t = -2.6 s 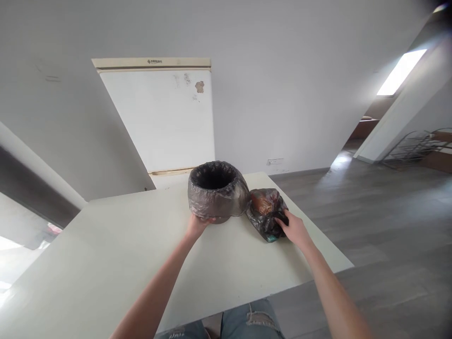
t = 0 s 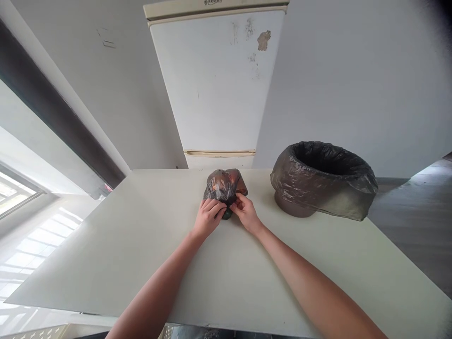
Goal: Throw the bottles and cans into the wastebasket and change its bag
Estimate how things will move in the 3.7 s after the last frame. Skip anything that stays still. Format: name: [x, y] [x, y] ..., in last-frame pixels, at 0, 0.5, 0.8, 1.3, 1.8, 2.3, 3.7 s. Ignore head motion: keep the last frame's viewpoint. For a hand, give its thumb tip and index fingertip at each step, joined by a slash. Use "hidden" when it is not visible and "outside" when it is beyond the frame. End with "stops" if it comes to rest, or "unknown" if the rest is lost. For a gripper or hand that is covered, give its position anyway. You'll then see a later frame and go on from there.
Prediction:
left hand: [224, 207]/[227, 205] [202, 199]/[204, 200] [201, 199]/[202, 195] [209, 201]/[211, 203] [208, 203]/[212, 204] [192, 197]/[195, 194] [190, 196]/[194, 200]
right hand: [229, 204]/[228, 197] [238, 197]/[241, 202] [247, 192]/[245, 196] [244, 196]/[246, 197] [230, 205]/[228, 205] [241, 201]/[239, 203] [243, 205]/[252, 212]

